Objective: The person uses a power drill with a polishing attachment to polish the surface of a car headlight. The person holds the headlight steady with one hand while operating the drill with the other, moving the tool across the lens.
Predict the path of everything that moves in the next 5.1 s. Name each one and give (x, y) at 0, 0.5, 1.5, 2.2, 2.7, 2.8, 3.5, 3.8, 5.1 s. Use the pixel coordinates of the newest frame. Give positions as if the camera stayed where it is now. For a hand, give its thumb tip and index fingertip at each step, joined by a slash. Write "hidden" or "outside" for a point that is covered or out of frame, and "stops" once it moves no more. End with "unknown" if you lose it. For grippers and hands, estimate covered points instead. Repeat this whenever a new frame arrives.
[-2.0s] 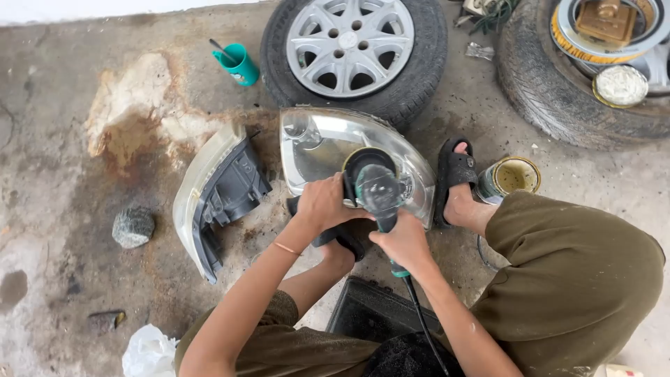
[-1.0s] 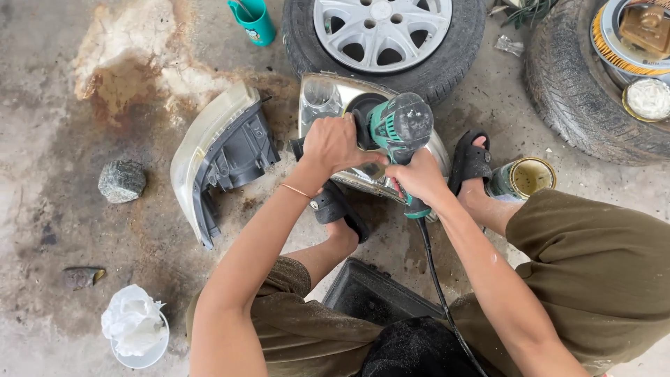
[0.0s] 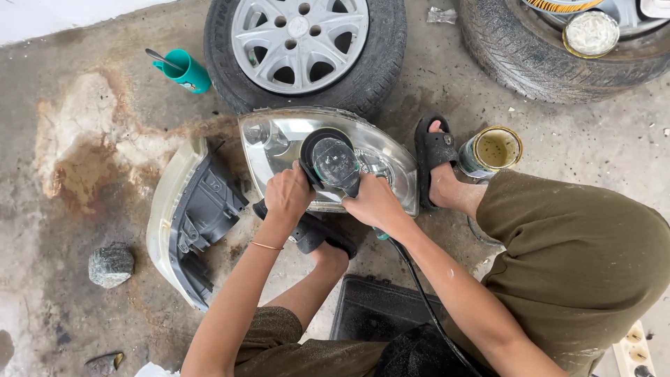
green and black power polisher: (334, 165) (322, 169) (345, 124) (339, 207) (350, 217) (352, 218) (379, 216) (378, 215) (338, 218)
left hand: (305, 186)/(297, 179) (294, 192)/(286, 181) (310, 151)/(303, 145) (318, 225)/(312, 221) (324, 232)/(319, 226) (326, 233)/(320, 226) (345, 225)/(338, 216) (343, 225)/(338, 217) (320, 232)/(307, 233)
right hand: (349, 199)/(356, 201) (343, 208)/(345, 203) (355, 171)/(360, 171) (348, 240)/(356, 232) (363, 247)/(368, 241) (366, 246)/(370, 241) (381, 251)/(387, 249) (384, 249)/(387, 246) (361, 258)/(360, 232)

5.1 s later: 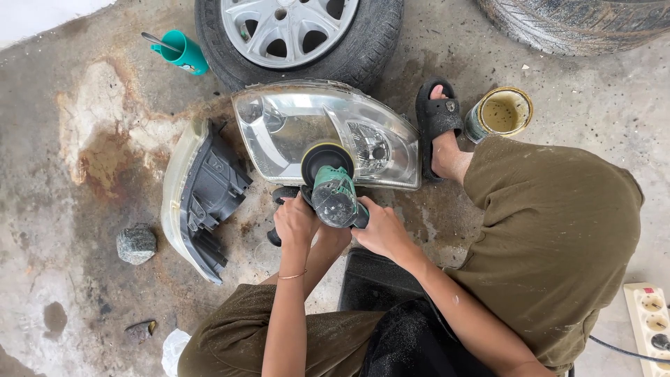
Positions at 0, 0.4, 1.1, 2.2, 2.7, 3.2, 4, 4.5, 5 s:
green and black power polisher: (333, 193) (339, 191) (344, 191) (350, 129) (329, 177) (303, 102) (312, 172) (333, 100) (326, 85)
left hand: (319, 207)/(306, 209) (322, 206)/(312, 206) (326, 204)/(316, 204) (323, 152)/(320, 152) (306, 199)/(306, 198) (283, 135)/(284, 134) (310, 187)/(301, 193) (313, 130)/(310, 128) (301, 119)/(296, 121)
right hand: (353, 231)/(353, 206) (358, 227)/(360, 206) (357, 227)/(363, 205) (358, 185)/(365, 176) (337, 223)/(344, 208) (317, 157)/(322, 150) (324, 213)/(331, 192) (345, 155)/(350, 144) (334, 148)/(340, 139)

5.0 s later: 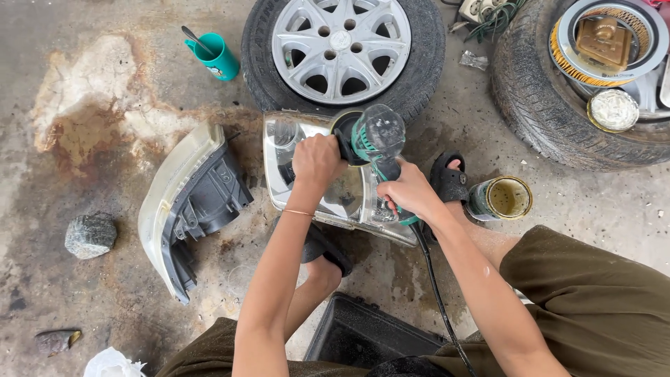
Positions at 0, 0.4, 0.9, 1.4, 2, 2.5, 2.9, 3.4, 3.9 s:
green and black power polisher: (375, 136) (310, 136) (347, 139) (417, 150) (458, 187) (453, 196) (444, 196) (444, 198) (457, 198)
left hand: (335, 158)/(329, 158) (280, 164)/(275, 163) (309, 160)/(307, 158) (369, 156)/(367, 154) (413, 172)/(408, 176) (405, 182)/(399, 183) (393, 186)/(387, 185) (391, 187)/(385, 186) (410, 182)/(405, 182)
right hand: (375, 197)/(381, 190) (325, 191)/(326, 181) (352, 196)/(353, 188) (406, 207)/(410, 198) (435, 235)/(436, 229) (430, 247)/(431, 235) (426, 251)/(426, 237) (424, 253)/(424, 240) (433, 245)/(433, 233)

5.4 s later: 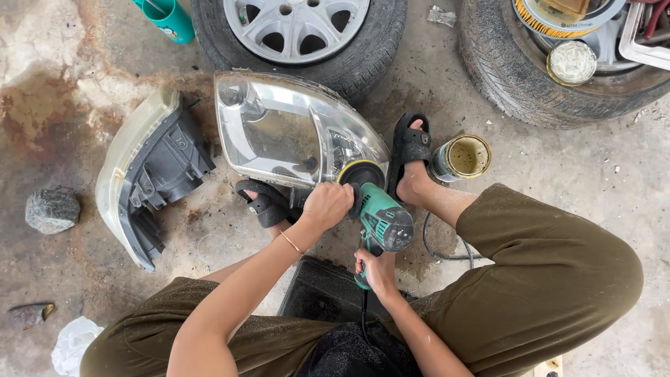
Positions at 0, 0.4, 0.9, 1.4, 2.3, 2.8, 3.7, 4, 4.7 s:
green and black power polisher: (379, 215) (361, 221) (357, 222) (352, 220) (300, 194) (251, 174) (218, 112) (220, 126) (200, 129)
left hand: (343, 196)/(340, 198) (324, 208)/(320, 206) (321, 210)/(317, 210) (317, 214)/(313, 209) (280, 207)/(270, 201) (251, 201)/(243, 203) (227, 152)/(227, 154) (235, 164)/(235, 166) (213, 168)/(218, 174)
right hand: (356, 251)/(359, 263) (348, 262)/(349, 279) (347, 262)/(348, 278) (344, 265)/(347, 280) (300, 236)/(306, 226) (270, 216)/(273, 193) (252, 143)/(260, 132) (255, 157)/(264, 140) (229, 148)/(239, 131)

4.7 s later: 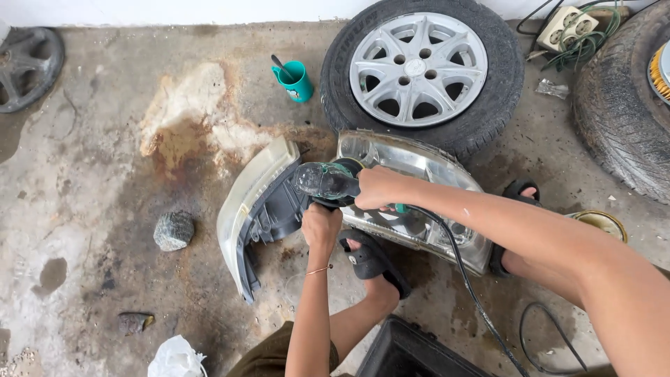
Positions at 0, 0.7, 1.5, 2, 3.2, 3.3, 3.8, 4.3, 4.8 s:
green and black power polisher: (329, 182) (322, 124) (338, 114) (349, 127) (429, 139) (437, 142) (471, 158) (528, 182) (572, 228)
left hand: (326, 216)/(331, 222) (323, 161)/(318, 164) (340, 151)/(327, 158) (351, 163)/(338, 171) (399, 175)/(392, 174) (405, 177)/(396, 176) (426, 187)/(418, 182) (471, 196)/(464, 201) (504, 218)/(500, 216)
right hand: (364, 205)/(367, 188) (365, 144)/(367, 147) (388, 137)/(393, 143) (400, 152)/(407, 159) (463, 187)/(456, 176) (468, 192)/(462, 187) (487, 213)/(481, 209) (536, 239)/(528, 231) (578, 276)/(563, 263)

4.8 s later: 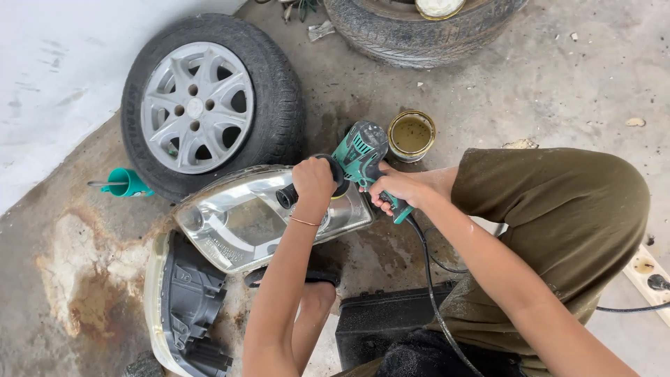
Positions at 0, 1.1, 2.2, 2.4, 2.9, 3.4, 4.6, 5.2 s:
green and black power polisher: (360, 155) (379, 184) (366, 225) (358, 232) (328, 241) (304, 231) (247, 239) (242, 280)
left hand: (323, 179)/(320, 179) (338, 190)/(336, 189) (326, 229)/(321, 233) (321, 241)/(314, 239) (304, 266)/(293, 257) (280, 255)/(273, 251) (255, 271)/(257, 270) (263, 304)/(263, 304)
right hand: (369, 200)/(365, 192) (376, 231)/(374, 221) (369, 270)/(372, 272) (372, 278)/(374, 284) (348, 276)/(348, 273) (323, 268)/(320, 247) (284, 261)/(279, 246) (274, 298)/(267, 277)

